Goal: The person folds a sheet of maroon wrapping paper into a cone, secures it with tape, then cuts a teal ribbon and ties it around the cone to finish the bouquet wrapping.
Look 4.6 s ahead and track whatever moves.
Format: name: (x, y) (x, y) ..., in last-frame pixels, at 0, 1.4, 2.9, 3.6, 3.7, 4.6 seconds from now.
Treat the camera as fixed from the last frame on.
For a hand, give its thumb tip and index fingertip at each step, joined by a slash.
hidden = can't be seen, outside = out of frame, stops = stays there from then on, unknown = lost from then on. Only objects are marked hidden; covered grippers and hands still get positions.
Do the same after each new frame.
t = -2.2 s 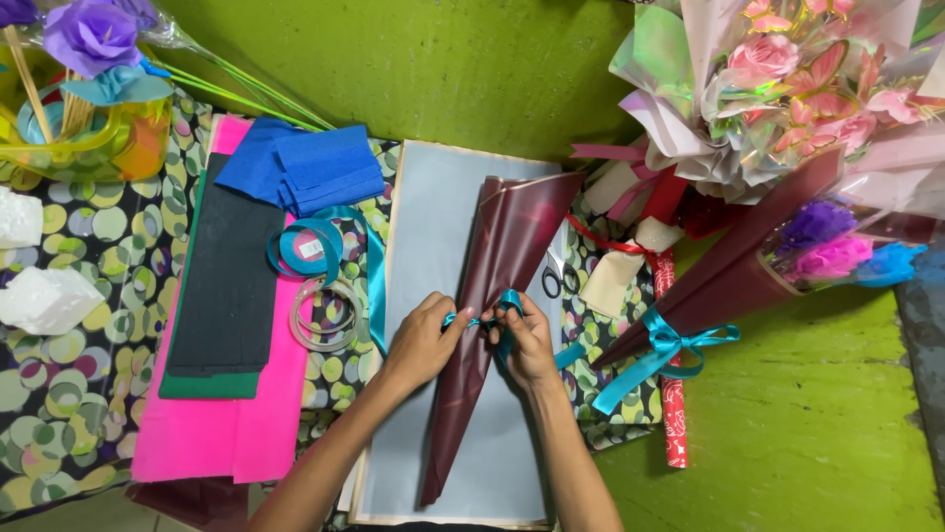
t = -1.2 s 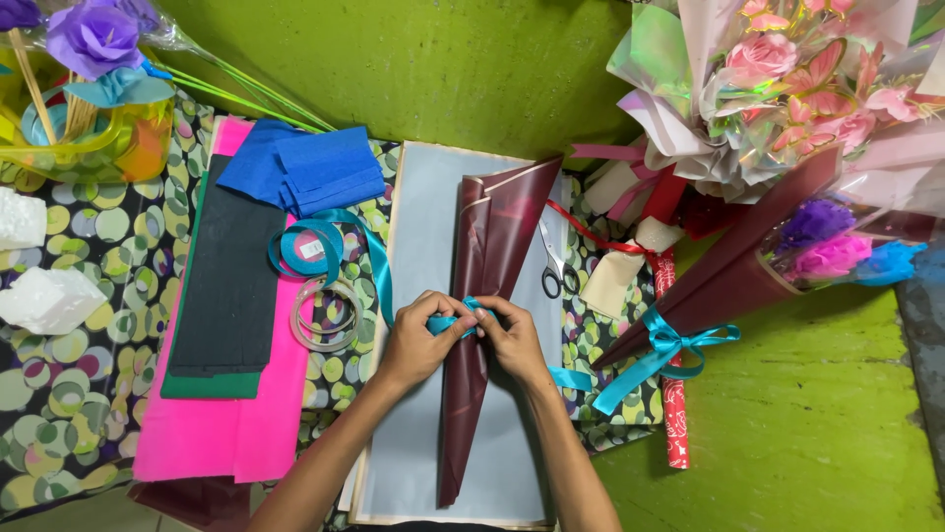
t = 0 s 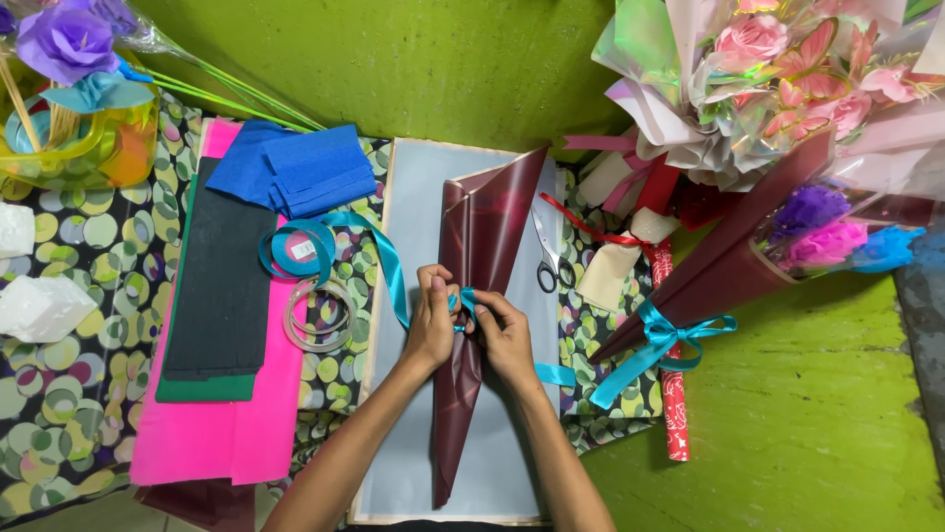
teal satin ribbon length: (462, 304) (472, 309) (475, 319) (474, 313) (472, 312) (471, 321)
left hand: (433, 277)/(454, 282) (462, 292)/(462, 306) (468, 291)/(466, 300) (467, 284)/(465, 295) (465, 282)/(463, 295) (459, 277)/(451, 287)
right hand: (479, 305)/(467, 291) (488, 296)/(477, 294) (464, 341)/(473, 335) (479, 315)/(475, 322) (479, 317)/(490, 313) (487, 340)/(484, 342)

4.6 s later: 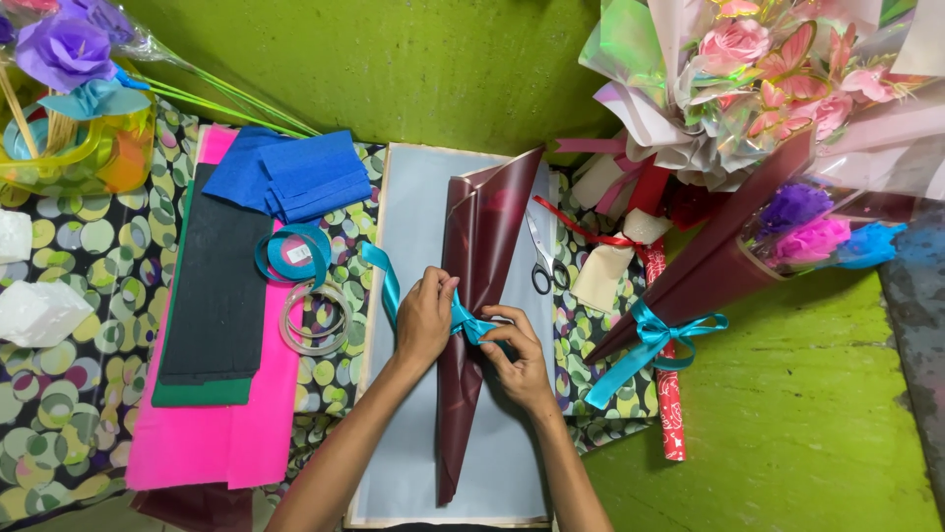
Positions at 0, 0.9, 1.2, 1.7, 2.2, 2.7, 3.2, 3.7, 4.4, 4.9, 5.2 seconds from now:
maroon wrapping paper cone: (471, 301) (479, 304) (479, 306) (479, 308) (482, 312) (482, 318) (483, 320) stops
teal satin ribbon length: (467, 322) (467, 326) (466, 327) (466, 328) (468, 331) (469, 335) (469, 339) (467, 340) (466, 343) stops
left hand: (454, 279)/(447, 289) (453, 310)/(460, 299) (450, 307)/(457, 290) (453, 302)/(460, 293) (452, 304)/(460, 288) (443, 293)/(446, 288) (438, 296)/(437, 293) stops
right hand: (483, 340)/(480, 342) (488, 337)/(485, 324) (499, 333)/(493, 335) (477, 353)/(468, 348) (497, 350)/(486, 347) (491, 357)/(489, 363) (484, 363)/(489, 372) (477, 367)/(494, 374) (478, 372)/(478, 376) (485, 367)/(483, 371) (501, 368)/(505, 384)

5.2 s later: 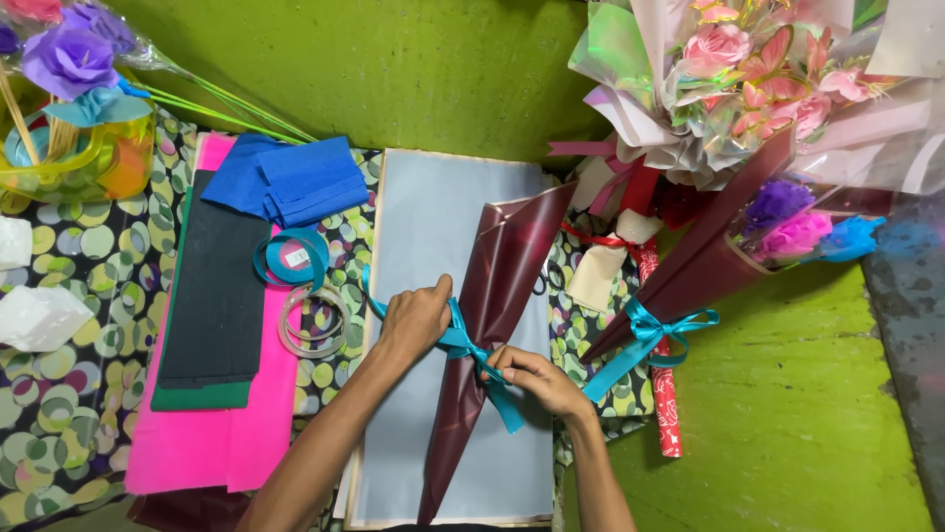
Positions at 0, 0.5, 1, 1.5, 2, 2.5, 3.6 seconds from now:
left hand: (440, 303)/(443, 301) (440, 303)/(442, 299) (438, 305)/(442, 301) (435, 307)/(446, 297) (433, 316)/(465, 291) (474, 337)/(472, 336) (459, 340)/(455, 321)
right hand: (499, 367)/(503, 383) (516, 385)/(526, 392) (501, 394)/(508, 401) (542, 336)/(524, 351) (534, 332)/(519, 332) (496, 374)/(495, 366) (505, 313)/(503, 340)

